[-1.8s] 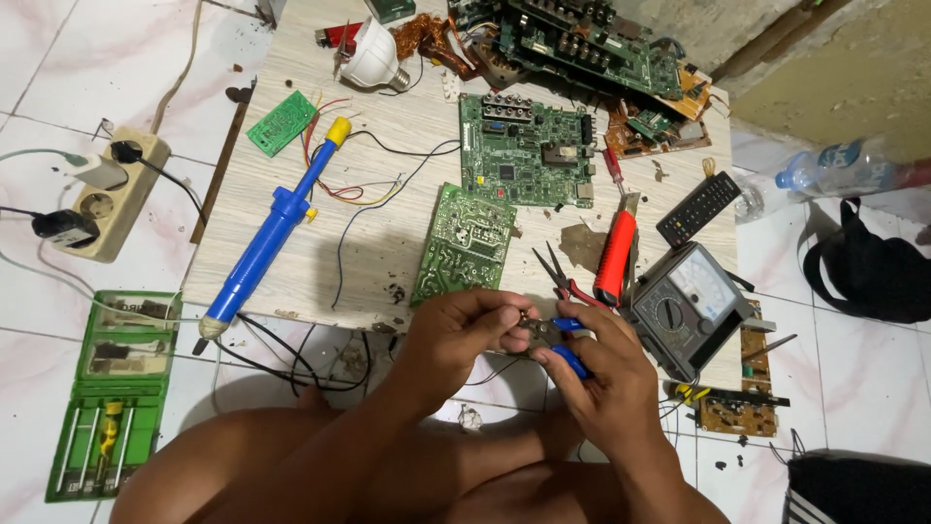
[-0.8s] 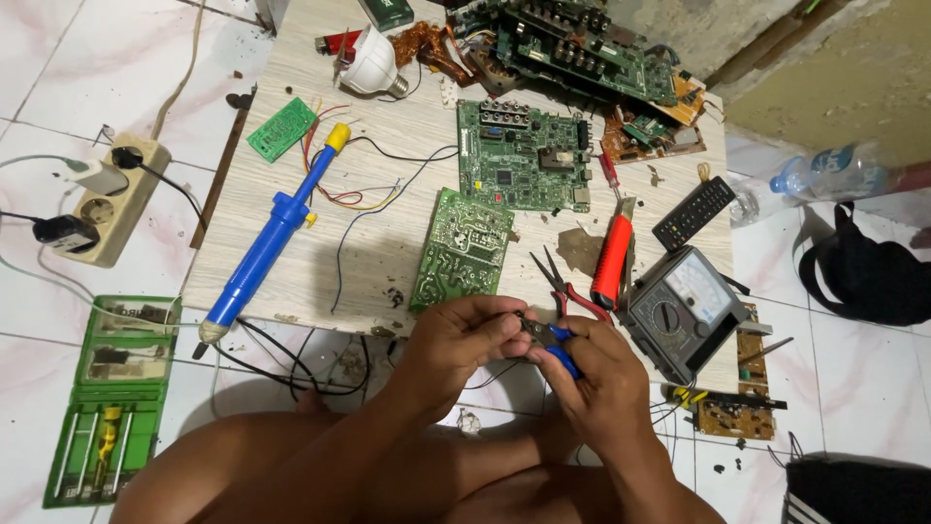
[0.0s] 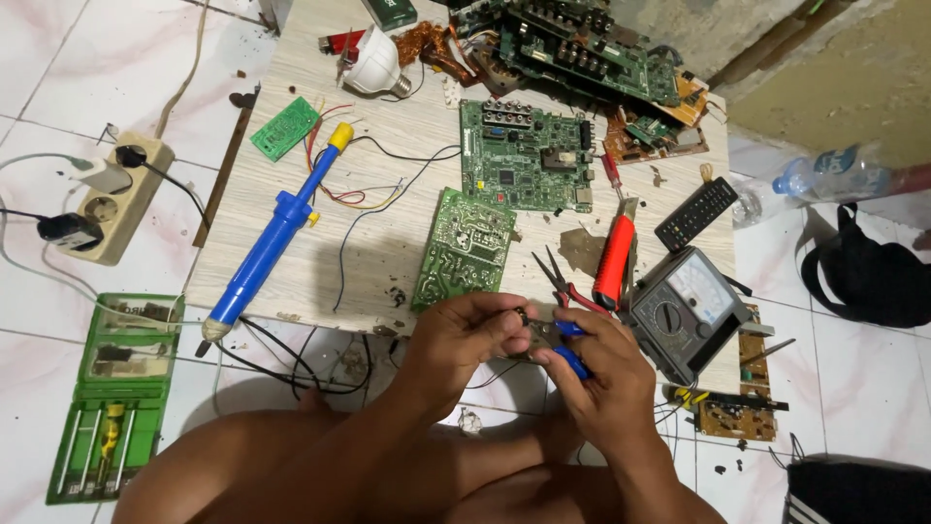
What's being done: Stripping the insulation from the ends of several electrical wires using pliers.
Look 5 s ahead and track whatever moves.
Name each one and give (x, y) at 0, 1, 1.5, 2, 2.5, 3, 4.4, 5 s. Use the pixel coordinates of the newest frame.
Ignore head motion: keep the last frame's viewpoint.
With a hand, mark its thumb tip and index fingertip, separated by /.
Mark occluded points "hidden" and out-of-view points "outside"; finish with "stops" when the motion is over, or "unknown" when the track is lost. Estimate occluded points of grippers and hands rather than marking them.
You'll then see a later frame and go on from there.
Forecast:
left hand: (510, 323)/(521, 306) (516, 339)/(518, 319) (517, 335)/(527, 316) (518, 336)/(532, 316) (518, 337)/(530, 317) (518, 336)/(527, 311) (522, 346)/(525, 318) (516, 335)/(523, 308)

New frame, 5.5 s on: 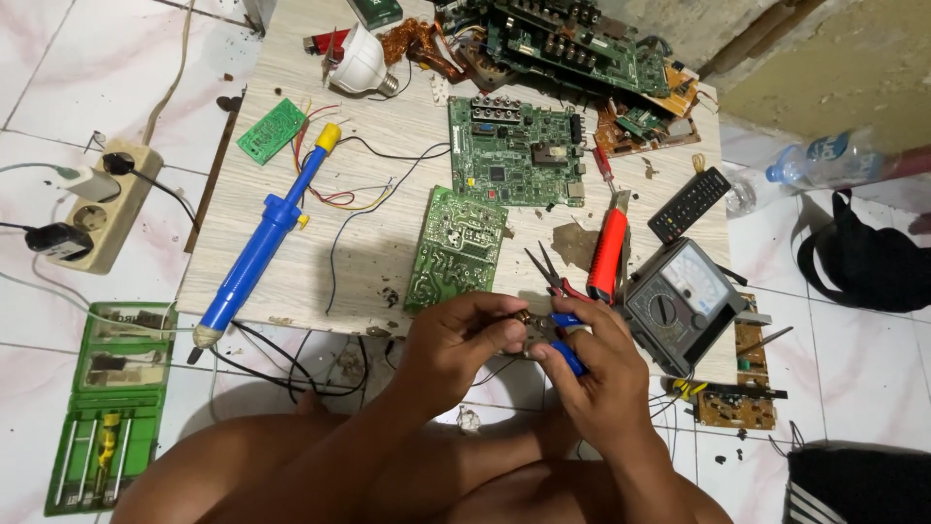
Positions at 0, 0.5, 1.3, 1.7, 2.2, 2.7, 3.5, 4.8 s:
right hand: (534, 352)/(551, 352) (535, 353)/(552, 358) (533, 352)/(549, 355) (540, 348)/(544, 355) (535, 348)/(553, 353) (536, 345)/(547, 351) (529, 345)/(542, 334) (530, 347)/(542, 332)

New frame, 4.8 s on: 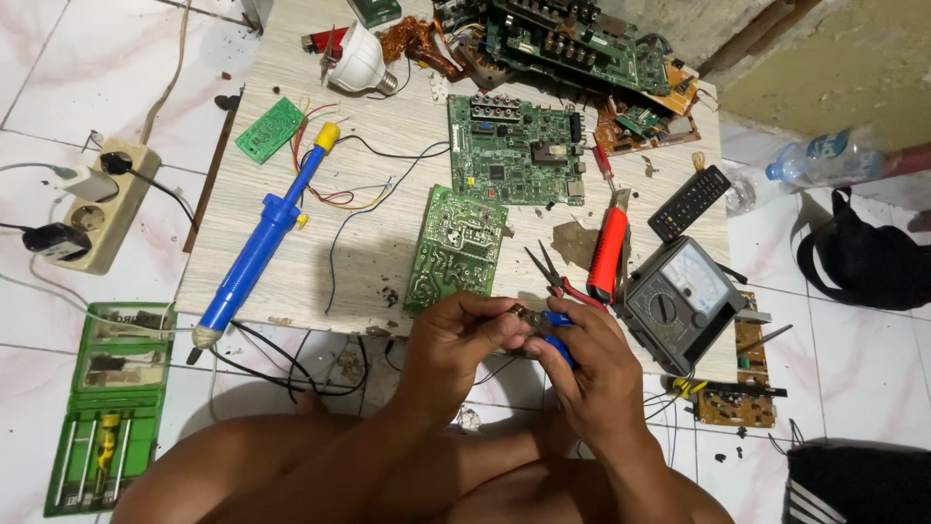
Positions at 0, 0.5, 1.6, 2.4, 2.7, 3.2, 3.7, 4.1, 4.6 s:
right hand: (529, 350)/(541, 334) (528, 348)/(544, 336) (528, 347)/(547, 343) (530, 348)/(542, 340) (531, 351)/(544, 344) (531, 356)/(552, 357) (536, 350)/(552, 345) stops

